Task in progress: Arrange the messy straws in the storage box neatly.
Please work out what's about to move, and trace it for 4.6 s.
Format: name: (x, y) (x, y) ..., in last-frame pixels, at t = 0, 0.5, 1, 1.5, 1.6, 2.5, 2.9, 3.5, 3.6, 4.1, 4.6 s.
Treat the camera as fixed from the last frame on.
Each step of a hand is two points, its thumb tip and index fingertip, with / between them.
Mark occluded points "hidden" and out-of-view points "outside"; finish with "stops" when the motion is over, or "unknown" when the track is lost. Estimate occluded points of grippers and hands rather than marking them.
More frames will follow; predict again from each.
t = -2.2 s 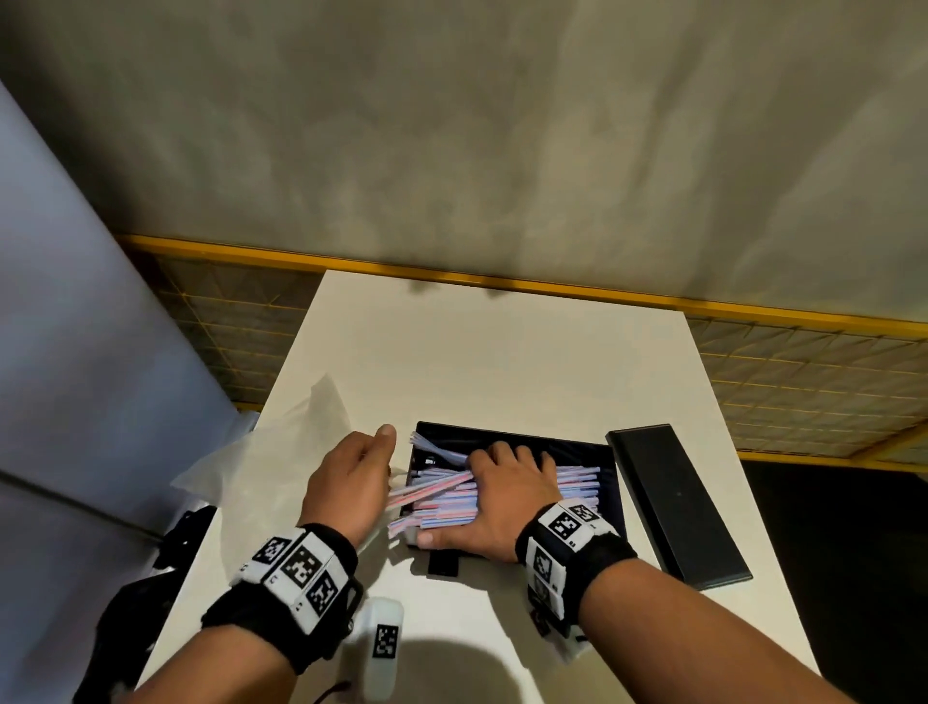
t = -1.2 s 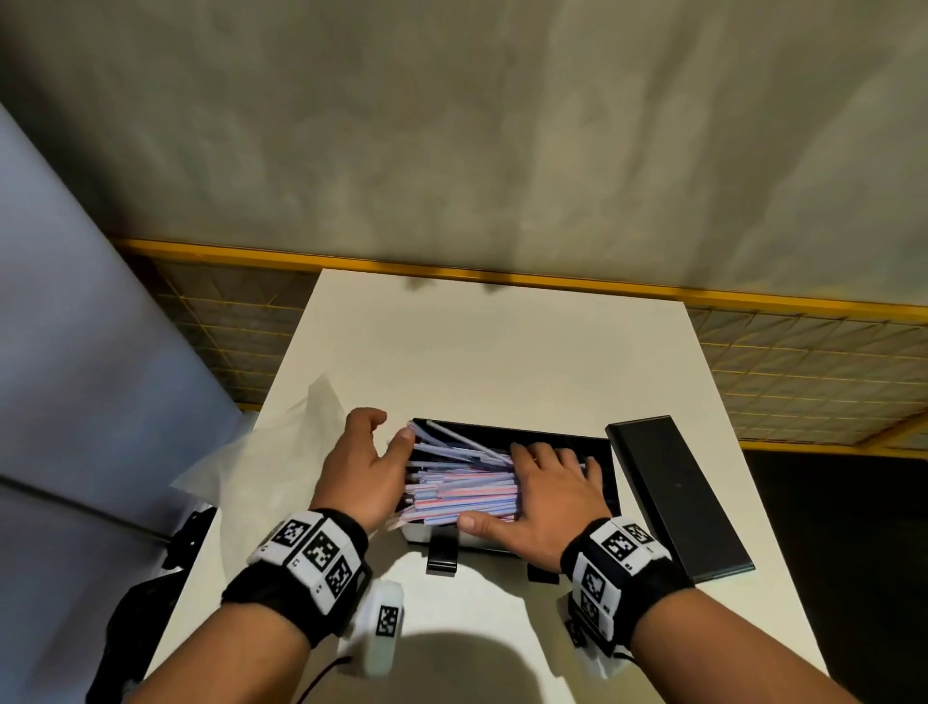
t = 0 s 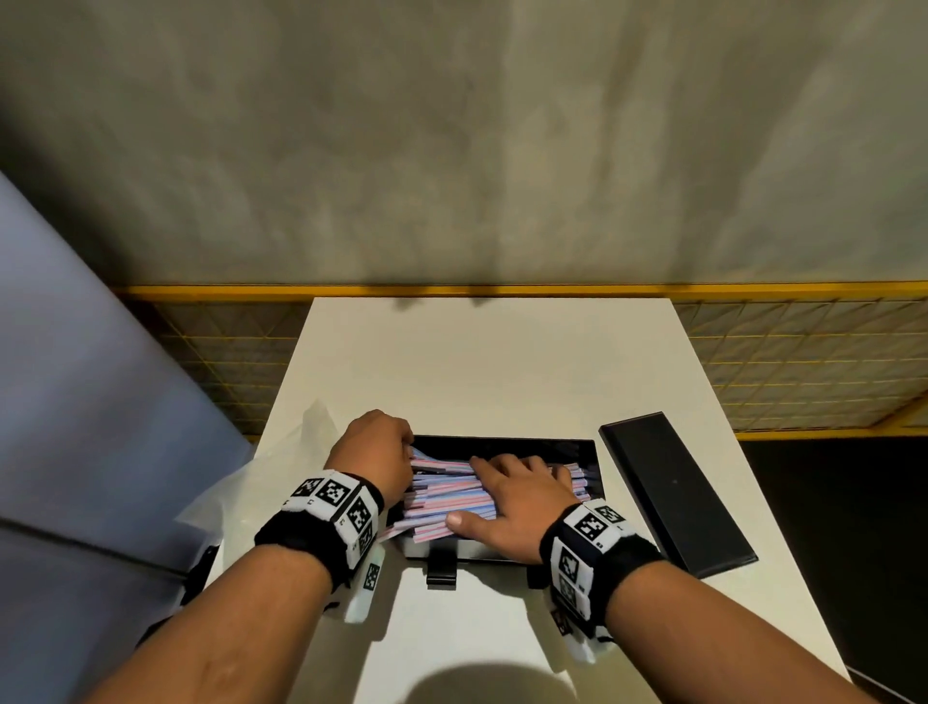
left hand: (401, 442)/(411, 440) (381, 403)/(392, 407) (392, 443)/(392, 452) (427, 506)/(363, 481) (422, 532)/(387, 505) (425, 494)/(417, 490) (360, 419)/(376, 451) (376, 433)/(380, 443) (379, 435)/(378, 450) (393, 451)/(384, 478) (422, 457)/(411, 460)
right hand: (455, 515)/(475, 459) (455, 493)/(478, 457) (438, 535)/(464, 456) (441, 521)/(465, 460) (451, 506)/(467, 458) (535, 480)/(519, 448) (412, 558)/(408, 543) (447, 449)/(436, 432) (447, 507)/(457, 456) (457, 516)/(488, 478) (452, 521)/(491, 486)

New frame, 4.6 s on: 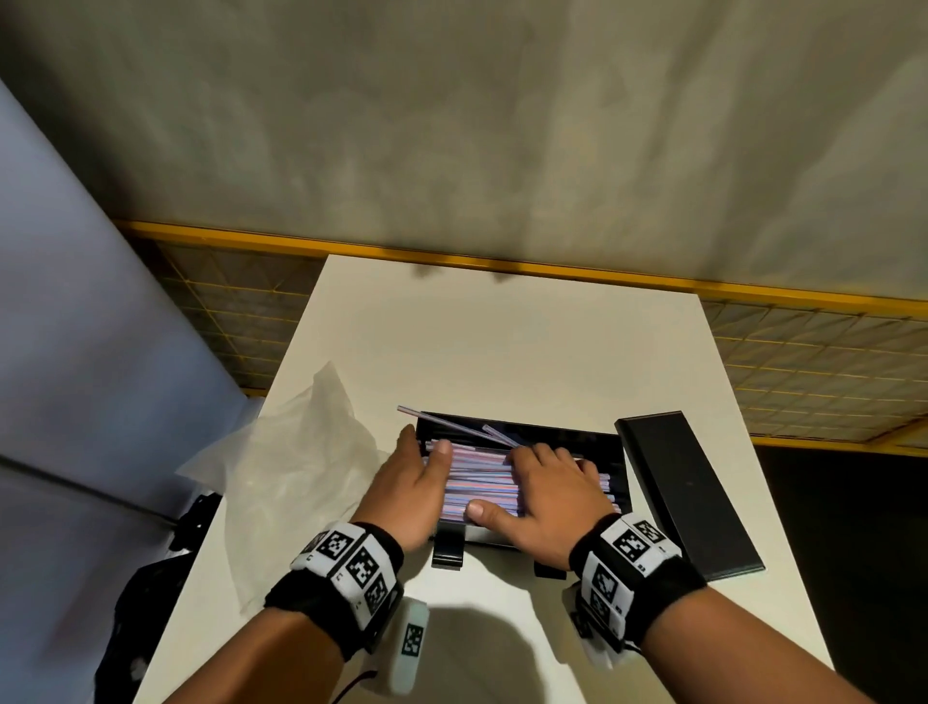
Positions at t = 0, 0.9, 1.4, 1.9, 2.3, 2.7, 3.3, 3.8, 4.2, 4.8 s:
bunch of pink and blue striped straws: (496, 480) (503, 491) (512, 495) (519, 501) (520, 504) (511, 505) (491, 500) (496, 493) (502, 493) (512, 500)
black storage box: (518, 480) (518, 480) (518, 480) (518, 480) (518, 480) (518, 480) (518, 480) (521, 498) (520, 494) (519, 501)
left hand: (445, 437)/(429, 437) (476, 465)/(470, 464) (509, 446)/(503, 438) (494, 437)/(486, 425) (490, 445)/(492, 435) (493, 451)/(491, 443) (465, 392)/(449, 439) (476, 469)/(448, 412) (506, 540)/(501, 453) (501, 568)/(497, 480)
right hand: (473, 507)/(509, 471) (474, 561)/(499, 477) (498, 571)/(503, 478) (521, 578)/(520, 492) (512, 568)/(524, 486) (514, 481)/(525, 475) (483, 460)/(494, 462) (465, 554)/(508, 466) (481, 555)/(499, 472) (503, 572)/(516, 496)

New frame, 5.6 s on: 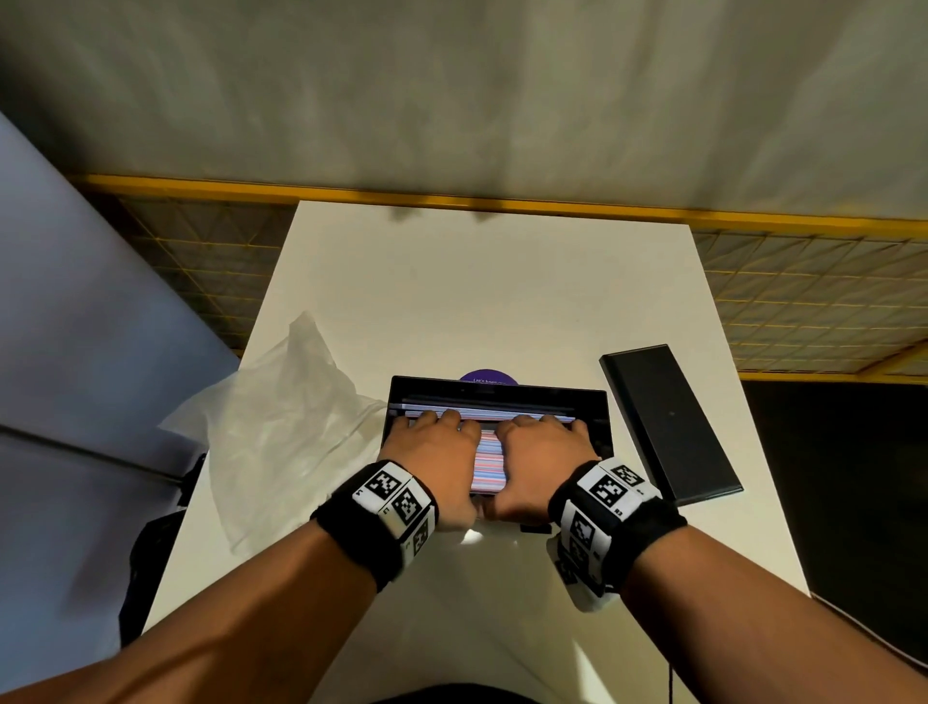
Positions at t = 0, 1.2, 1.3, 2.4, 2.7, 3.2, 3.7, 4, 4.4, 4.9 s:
left hand: (479, 501)/(470, 434) (478, 505)/(472, 438) (477, 504)/(471, 439) (477, 503)/(468, 444) (477, 504)/(468, 445) (475, 506)/(470, 444) (472, 504)/(467, 461) (478, 503)/(470, 460) (477, 503)/(470, 450) (477, 505)/(477, 436)
right hand: (475, 501)/(501, 450) (480, 498)/(495, 453) (480, 501)/(493, 451) (482, 501)/(497, 458) (483, 501)/(495, 458) (479, 502)/(495, 460) (489, 495)/(503, 472) (480, 501)/(497, 469) (478, 504)/(488, 464) (477, 507)/(499, 436)

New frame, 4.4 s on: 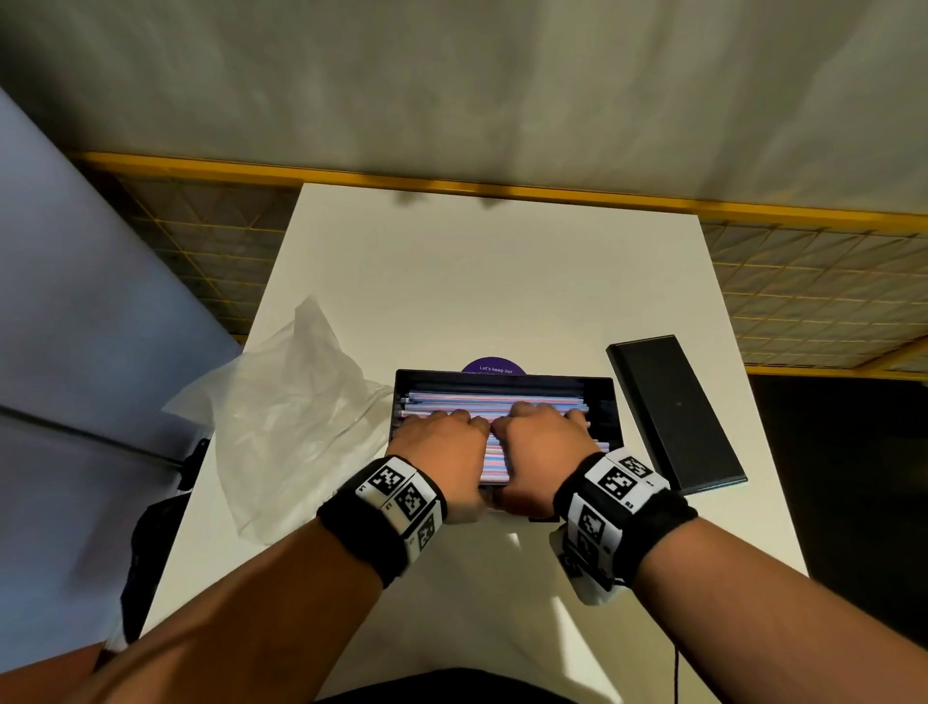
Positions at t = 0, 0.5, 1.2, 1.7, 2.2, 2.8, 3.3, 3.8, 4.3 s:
right hand: (488, 491)/(497, 451) (487, 493)/(509, 423) (489, 490)/(504, 425) (487, 490)/(503, 437) (489, 487)/(507, 446) stops

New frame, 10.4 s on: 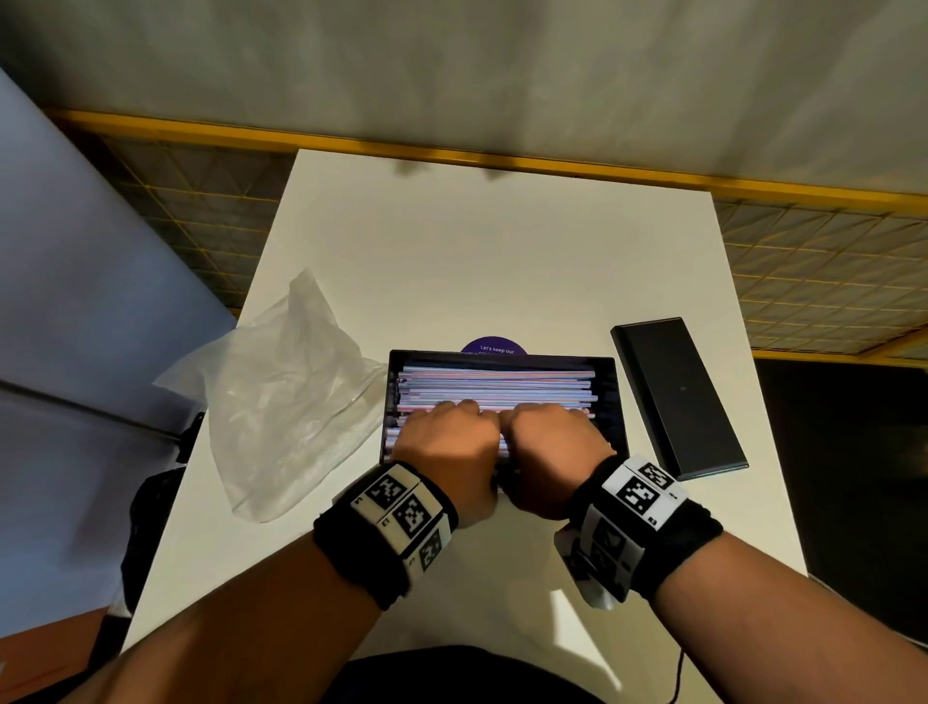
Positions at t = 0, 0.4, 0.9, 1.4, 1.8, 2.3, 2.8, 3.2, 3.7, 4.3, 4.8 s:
left hand: (484, 465)/(485, 427) (471, 472)/(465, 450) (474, 475)/(474, 444) (475, 476)/(477, 446) (482, 471)/(485, 431) (476, 478)/(472, 441) (476, 480)/(473, 459) (464, 465)/(459, 455) (467, 375)/(470, 346) (463, 378)/(470, 377) (437, 321)/(461, 338)
right hand: (502, 467)/(496, 438) (499, 474)/(530, 456) (506, 475)/(518, 452) (513, 473)/(511, 448) (509, 474)/(500, 438) (504, 473)/(522, 454) (514, 480)/(525, 464) (521, 469)/(523, 464) (501, 520)/(502, 470) (527, 539)/(526, 533) (567, 455)/(558, 461)

